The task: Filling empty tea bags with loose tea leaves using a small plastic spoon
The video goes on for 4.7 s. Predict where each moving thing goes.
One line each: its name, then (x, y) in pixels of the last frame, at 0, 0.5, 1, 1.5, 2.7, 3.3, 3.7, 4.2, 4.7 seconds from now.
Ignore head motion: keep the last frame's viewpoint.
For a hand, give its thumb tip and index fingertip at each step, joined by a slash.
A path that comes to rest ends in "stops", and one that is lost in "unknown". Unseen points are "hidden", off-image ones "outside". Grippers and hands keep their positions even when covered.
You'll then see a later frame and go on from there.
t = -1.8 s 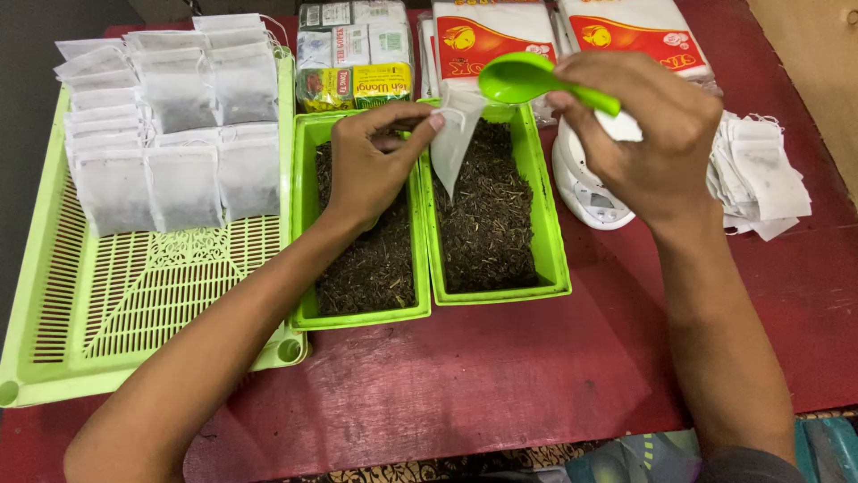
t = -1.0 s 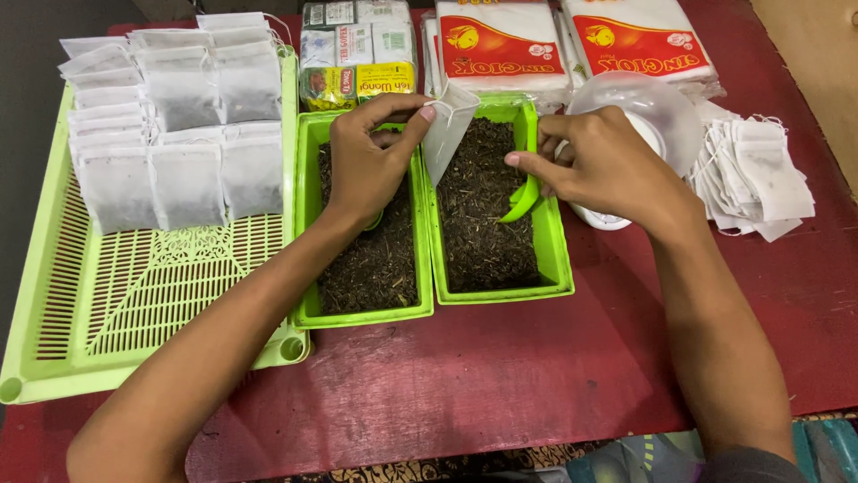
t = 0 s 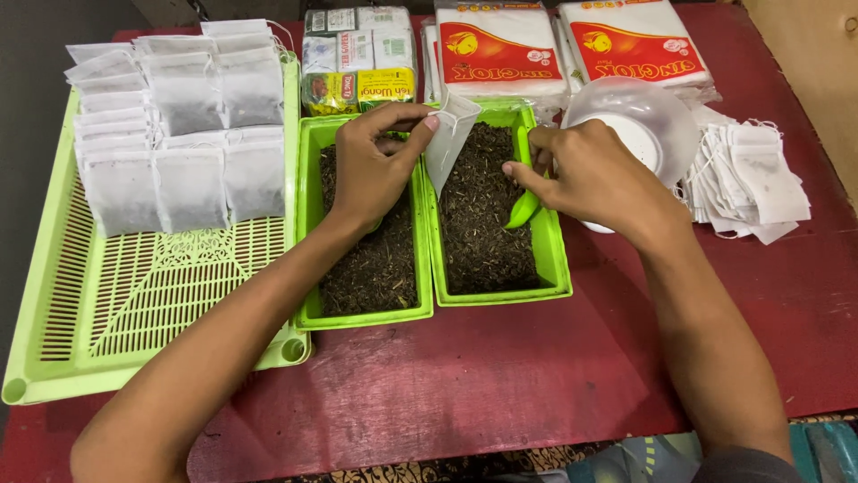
white drawstring tea bag: (449, 140) (456, 137) (458, 140) (458, 140) (460, 146) (464, 150) (470, 153) (468, 162) (452, 135)
green plastic spoon: (526, 185) (524, 156) (539, 140) (538, 138) (531, 152) (554, 114) (578, 82) (547, 100) (554, 90)
left hand: (433, 120)/(437, 114) (440, 122)/(444, 112) (442, 124)/(447, 114) (442, 125)/(449, 115) (447, 130)/(448, 121) (452, 136)/(445, 130) (459, 146)/(448, 138) (464, 147)/(454, 143) (437, 123)/(434, 112)
right hand: (519, 176)/(537, 174) (519, 154)/(541, 151) (539, 130)/(576, 136) (540, 124)/(544, 117) (532, 136)/(535, 142) (565, 87)/(566, 96) (599, 52)/(597, 62) (556, 94)/(569, 82) (558, 85)/(571, 75)

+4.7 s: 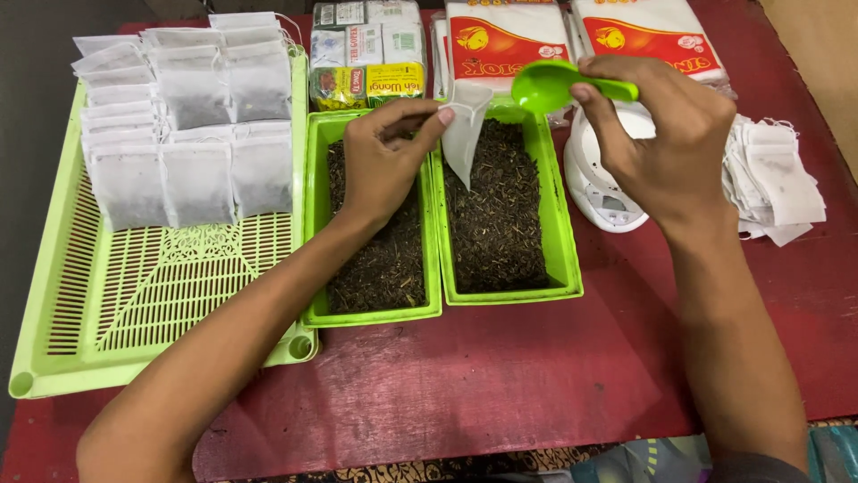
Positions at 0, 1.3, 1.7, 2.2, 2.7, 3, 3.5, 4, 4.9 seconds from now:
white drawstring tea bag: (463, 131) (461, 136) (466, 135) (483, 149) (479, 149) (470, 138) (468, 150) (469, 148) (483, 111)
green plastic spoon: (570, 86) (549, 132) (553, 121) (593, 81) (572, 81) (539, 126) (529, 152) (528, 129) (528, 129)
left hand: (448, 119)/(445, 109) (446, 118)/(448, 111) (453, 123)/(453, 112) (471, 137)/(471, 126) (465, 130)/(465, 120) (449, 117)/(458, 103) (453, 124)/(472, 116) (455, 132)/(467, 109) (480, 166)/(477, 138)
right hand: (573, 81)/(587, 71) (552, 118)/(554, 119) (563, 102)/(565, 109) (609, 59)/(617, 61) (578, 86)/(593, 76) (546, 126)/(548, 116) (522, 137)/(536, 61) (489, 181)/(482, 148) (487, 156)/(490, 148)

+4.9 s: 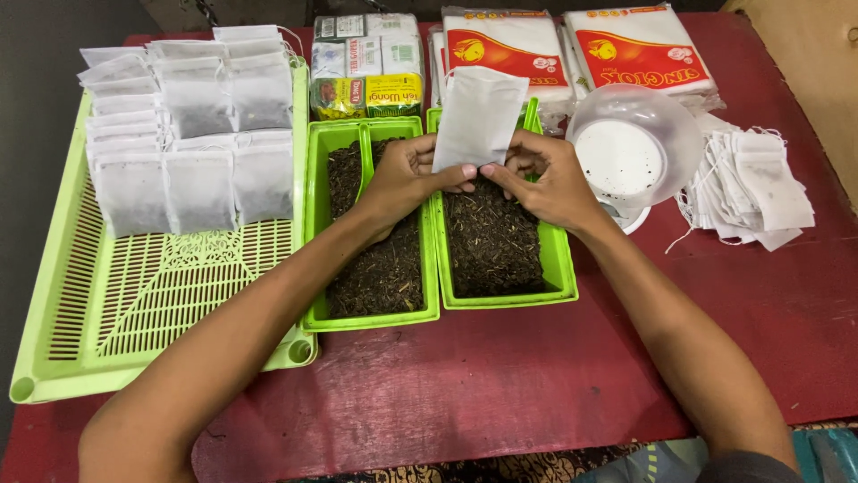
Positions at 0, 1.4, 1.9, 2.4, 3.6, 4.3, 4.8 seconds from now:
white drawstring tea bag: (479, 121) (466, 122) (475, 137) (485, 152) (478, 132) (484, 146) (488, 140)
left hand: (476, 174)/(472, 147) (472, 165)/(469, 163) (474, 168)/(471, 161) (477, 175)/(475, 157) stops

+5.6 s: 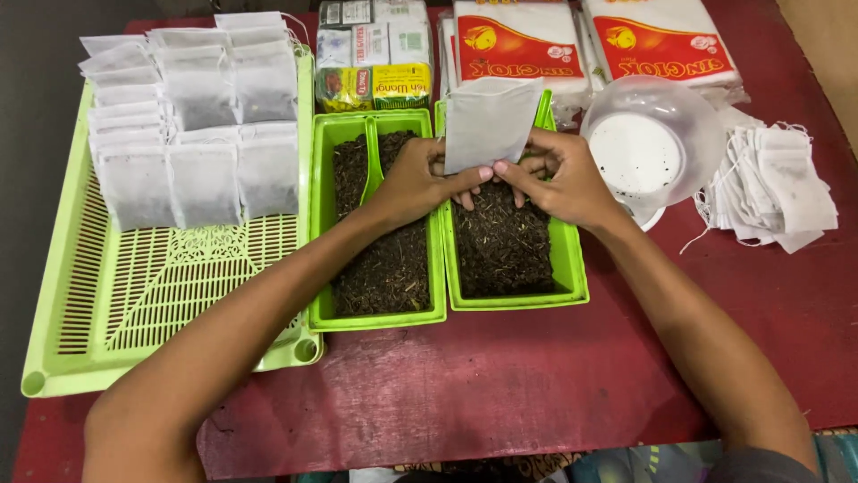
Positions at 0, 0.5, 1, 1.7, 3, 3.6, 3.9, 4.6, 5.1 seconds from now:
white drawstring tea bag: (489, 125) (491, 121) (491, 131) (497, 112) (509, 144) (499, 146) (495, 144) (496, 150) (478, 135)
left hand: (488, 177)/(485, 175) (486, 175)/(488, 169) (484, 169)/(483, 172) (483, 166)/(486, 150) (484, 166)/(459, 142) (489, 172)/(458, 137) (478, 154)/(462, 150) (470, 155)/(481, 137) (458, 134)/(459, 120)
right hand: (504, 169)/(492, 141) (507, 174)/(494, 141) (501, 169)/(495, 161) (502, 167)/(492, 153) (502, 167)/(492, 133) (503, 169)/(501, 156) (500, 180)/(511, 158) (518, 150)/(517, 133) (534, 133)/(541, 93)

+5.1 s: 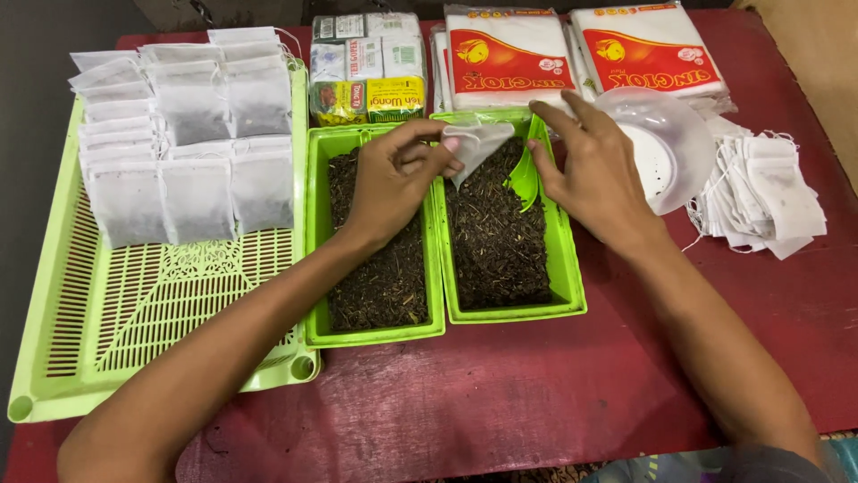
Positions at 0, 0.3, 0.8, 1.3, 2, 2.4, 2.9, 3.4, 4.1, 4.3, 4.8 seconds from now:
green plastic spoon: (528, 164) (528, 164) (530, 172) (534, 179) (530, 212) (509, 238) (505, 207) (543, 199) (572, 147) (535, 172) (504, 200)
right hand: (529, 145)/(534, 106) (527, 168)/(525, 153) (517, 171)/(516, 166) (542, 184)/(520, 166) (520, 217)/(547, 210) (507, 230)/(502, 227) (502, 197)/(496, 196) (544, 196)/(541, 186) (569, 150)/(578, 127) (535, 171)/(542, 148) (514, 188)/(509, 167)

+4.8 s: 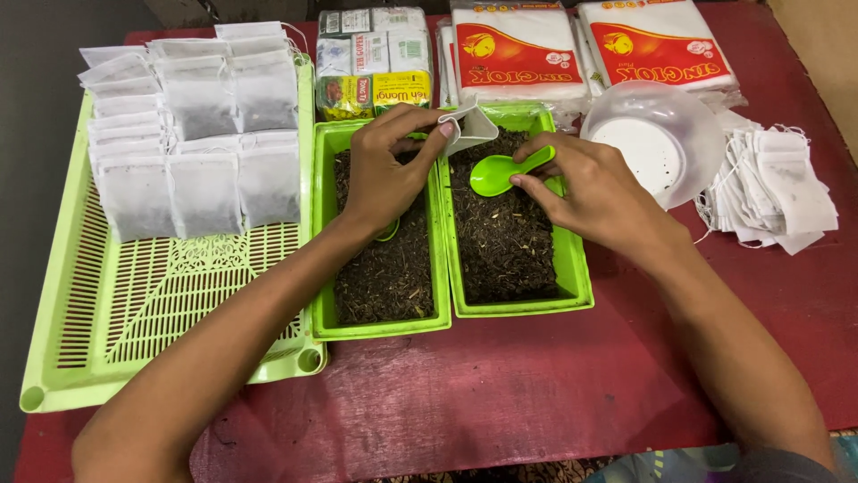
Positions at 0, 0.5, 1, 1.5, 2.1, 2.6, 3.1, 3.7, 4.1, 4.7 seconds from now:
white drawstring tea bag: (468, 129) (465, 136) (469, 136) (479, 151) (493, 171) (472, 151) (477, 150) (487, 156) stops
green plastic spoon: (511, 169) (501, 179) (510, 169) (611, 89) (568, 129) (579, 130) (562, 182) (564, 164) (606, 104) (571, 110)
left hand: (448, 126)/(454, 115) (446, 124)/(452, 116) (452, 129)/(453, 120) (465, 141)/(461, 129) (482, 160)/(478, 147) (457, 142)/(449, 136) (462, 145)/(462, 136) (472, 154)/(474, 140) (475, 157)/(474, 146) (467, 155)/(461, 141)
right hand: (520, 180)/(514, 159) (506, 191)/(504, 168) (516, 186)/(513, 159) (600, 100)/(628, 74) (564, 142)/(574, 132) (580, 137)/(592, 119) (563, 195)/(571, 172) (568, 177)/(568, 156) (595, 113)/(612, 95) (592, 119)/(577, 118)

